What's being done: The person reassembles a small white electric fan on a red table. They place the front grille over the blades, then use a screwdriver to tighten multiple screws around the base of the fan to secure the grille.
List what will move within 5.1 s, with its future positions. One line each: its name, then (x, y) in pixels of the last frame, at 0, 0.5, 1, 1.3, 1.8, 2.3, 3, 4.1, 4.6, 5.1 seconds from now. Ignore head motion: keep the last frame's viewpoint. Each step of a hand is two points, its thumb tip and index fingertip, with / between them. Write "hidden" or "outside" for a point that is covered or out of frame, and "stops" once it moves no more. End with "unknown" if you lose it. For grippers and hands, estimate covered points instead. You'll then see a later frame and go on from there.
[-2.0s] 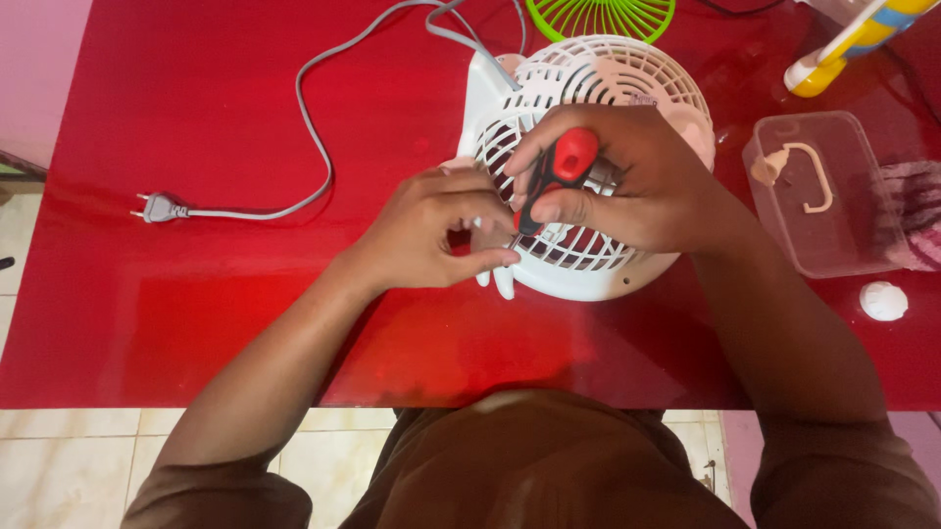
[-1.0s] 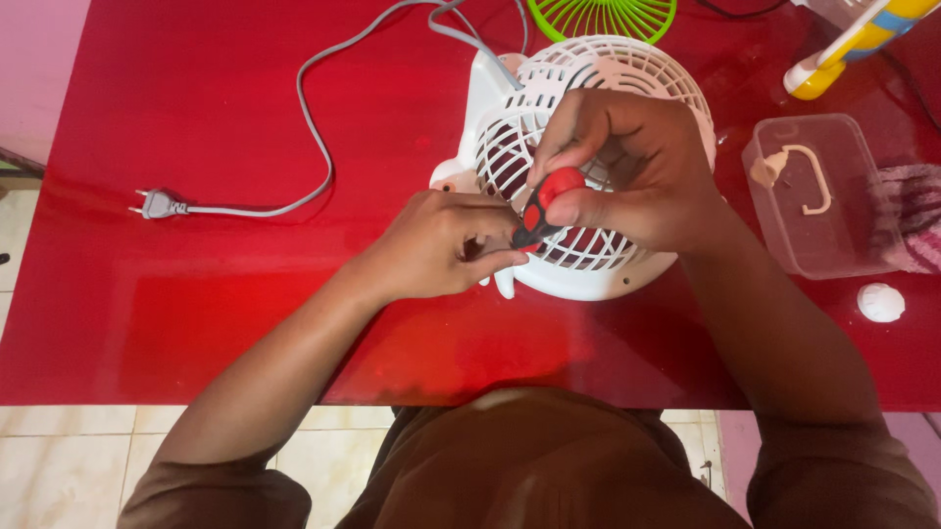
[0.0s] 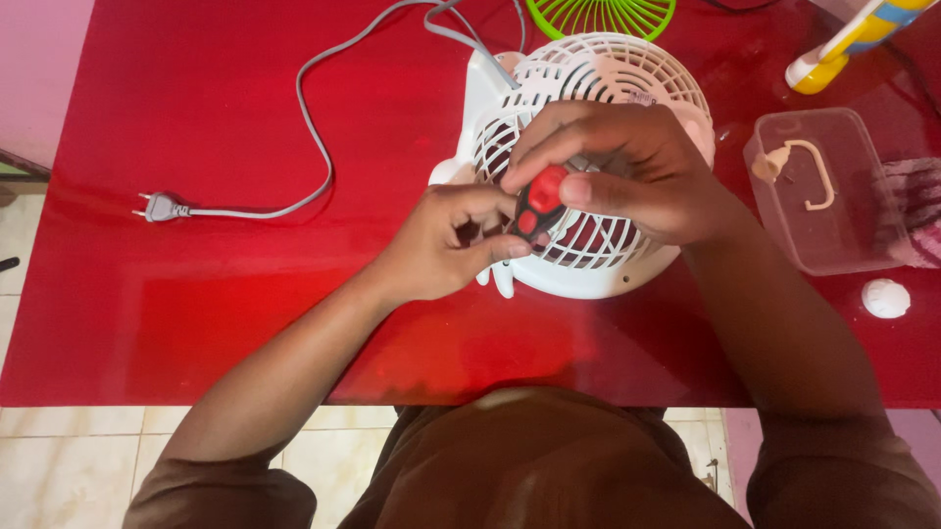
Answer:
left hand: (524, 256)/(528, 231) (523, 261)/(524, 243) (533, 261)/(501, 248) (536, 258)/(513, 244) (535, 256)/(521, 238) (529, 256)/(511, 240) (532, 258)/(512, 236) (525, 261)/(506, 236) (530, 259)/(516, 244) (527, 260)/(510, 238)
right hand: (565, 199)/(528, 188) (565, 212)/(543, 183) (551, 214)/(529, 194) (533, 230)/(519, 215) (513, 230)/(510, 217) (511, 231)/(507, 206) (507, 239)/(511, 219) stops

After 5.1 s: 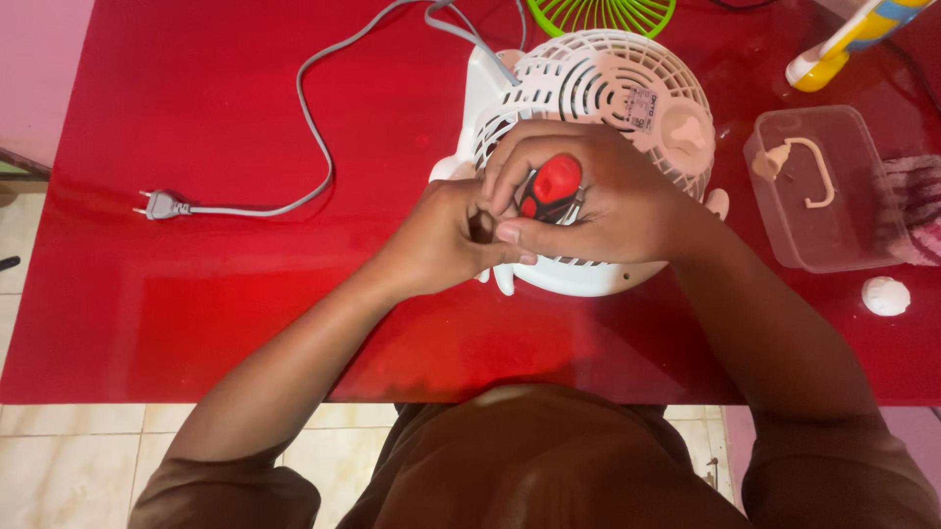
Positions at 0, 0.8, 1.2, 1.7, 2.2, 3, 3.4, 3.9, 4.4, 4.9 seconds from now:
red and black screwdriver: (543, 197) (537, 197) (549, 198) (536, 194) (517, 199) (529, 197) (532, 200) (520, 204) (520, 199) (524, 206)
right hand: (504, 236)/(503, 215) (504, 242)/(497, 213) (506, 236)/(510, 219) (499, 241)/(499, 212) (498, 243)/(498, 209) (499, 241)/(492, 212) (500, 246)/(494, 215) (507, 250)/(524, 178) (527, 225)/(496, 160) (531, 233)/(501, 174)

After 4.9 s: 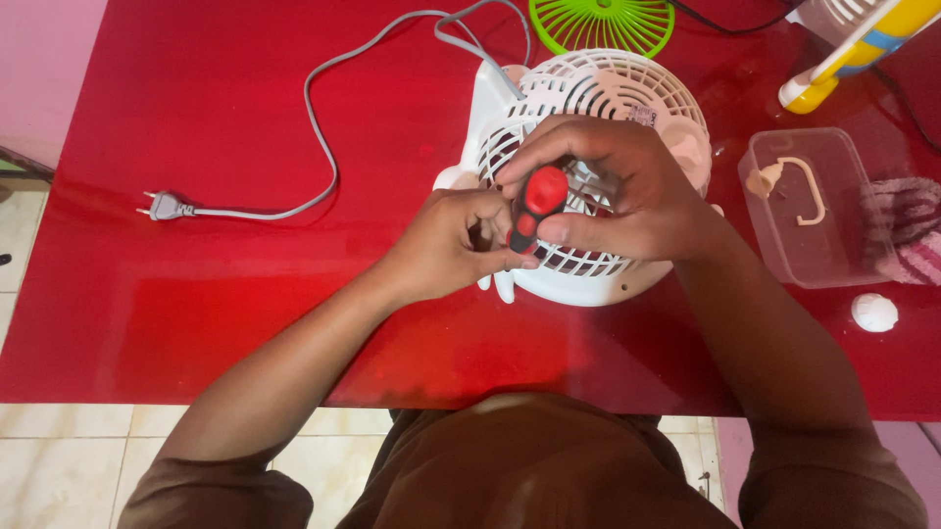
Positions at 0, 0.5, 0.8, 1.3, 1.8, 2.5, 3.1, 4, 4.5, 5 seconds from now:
red and black screwdriver: (534, 212) (537, 211) (535, 209) (571, 205) (534, 201) (616, 128) (603, 149) (533, 198) (539, 204) (539, 203)
left hand: (532, 264)/(498, 241) (531, 266)/(503, 243) (533, 264)/(499, 241) (520, 262)/(530, 240) (477, 180)/(465, 183) (482, 189)/(459, 189) (523, 253)/(528, 226) (520, 254)/(514, 237) (523, 258)/(511, 240) (530, 256)/(499, 240)
right hand: (542, 238)/(515, 179) (534, 244)/(520, 189) (534, 243)/(519, 186) (529, 245)/(515, 193) (517, 241)/(505, 196) (622, 107)/(607, 71) (609, 175)/(598, 95) (519, 238)/(497, 180) (545, 221)/(557, 185) (535, 234)/(541, 178)

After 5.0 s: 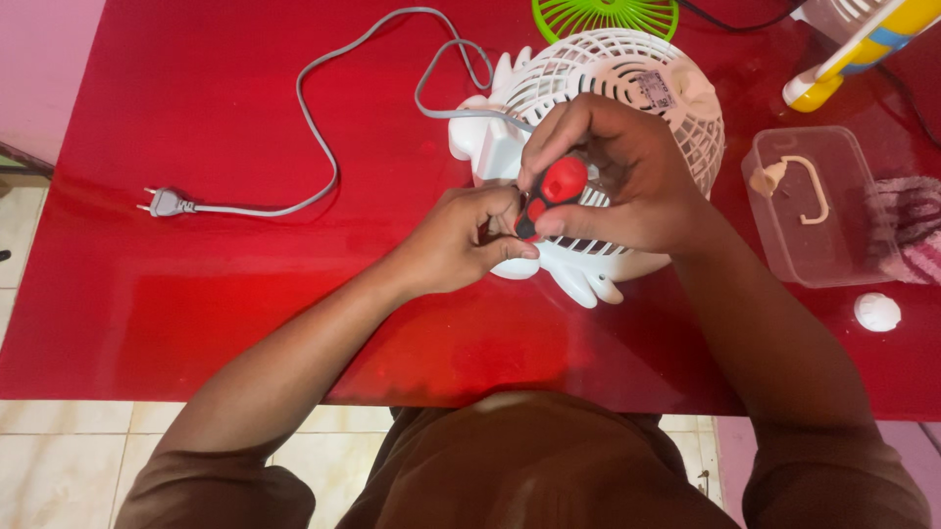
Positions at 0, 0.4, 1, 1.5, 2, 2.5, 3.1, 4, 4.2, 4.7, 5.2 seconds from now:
red and black screwdriver: (544, 201) (544, 200) (546, 193) (546, 182) (547, 184) (544, 184) (548, 181) (547, 182) (544, 181) (535, 182) (550, 178)
left hand: (534, 255)/(503, 238) (530, 250)/(514, 240) (534, 246)/(494, 236) (534, 250)/(527, 205) (534, 247)/(518, 235) (532, 250)/(512, 229) (529, 252)/(515, 233) (531, 249)/(515, 235) (530, 249)/(512, 228) (533, 246)/(508, 238) (530, 246)/(491, 233)
right hand: (540, 232)/(547, 176) (539, 229)/(534, 187) (533, 229)/(523, 187) (528, 227)/(521, 191) (526, 225)/(519, 193) (523, 225)/(518, 195) (522, 226)/(517, 195) (524, 226)/(517, 194) (522, 227)/(515, 193) (523, 227)/(519, 193) (524, 219)/(514, 184)

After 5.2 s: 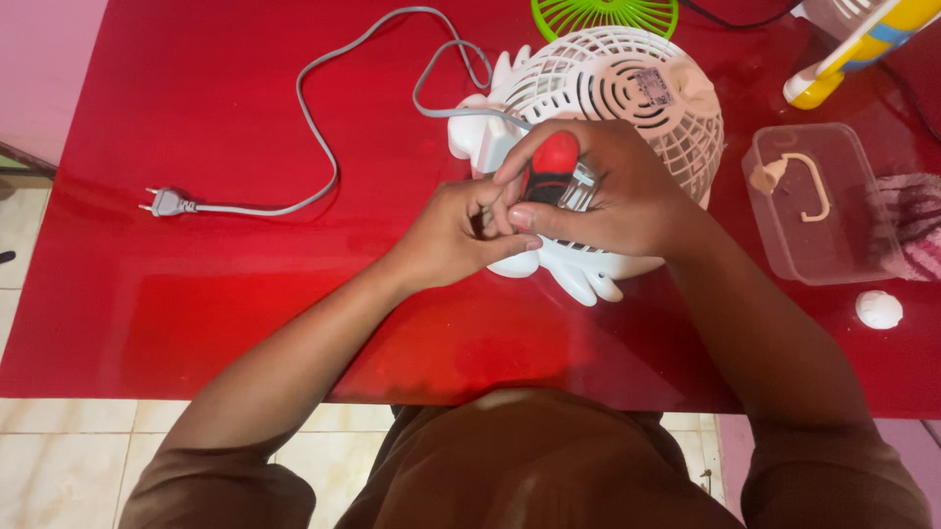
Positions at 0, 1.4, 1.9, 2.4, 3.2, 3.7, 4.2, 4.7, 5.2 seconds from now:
left hand: (527, 246)/(487, 233) (526, 250)/(504, 229) (530, 249)/(509, 233) (527, 253)/(504, 232) (528, 252)/(497, 229) (530, 250)/(505, 236) (526, 249)/(508, 226) (527, 245)/(516, 223) (524, 253)/(508, 233)

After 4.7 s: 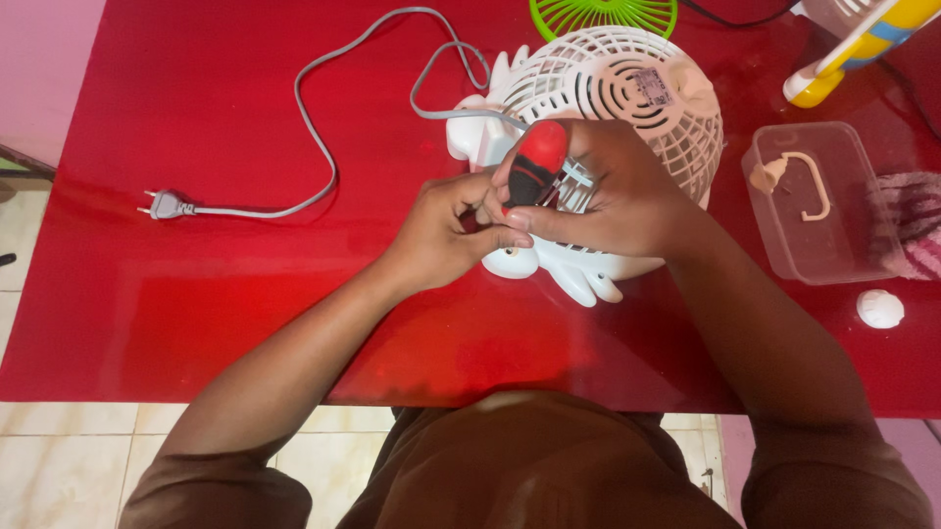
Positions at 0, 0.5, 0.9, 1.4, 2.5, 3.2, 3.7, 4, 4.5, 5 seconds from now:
red and black screwdriver: (531, 173) (545, 182) (535, 190) (533, 182) (588, 131) (645, 96) (642, 155) (533, 203) (506, 198) (510, 194)
left hand: (526, 245)/(515, 224) (524, 253)/(507, 233) (529, 252)/(506, 232) (527, 253)/(506, 242) (454, 128)/(446, 84) (473, 188)/(445, 216) (459, 138)/(466, 108) (484, 159)/(465, 117) (478, 235)/(485, 214) (505, 245)/(495, 231)
right hand: (520, 220)/(516, 189) (514, 224)/(506, 192) (513, 234)/(503, 191) (515, 231)/(505, 194) (580, 130)/(564, 121) (665, 59)/(641, 58) (648, 187)/(634, 131) (519, 247)/(515, 211) (496, 249)/(501, 201) (492, 223)/(508, 165)

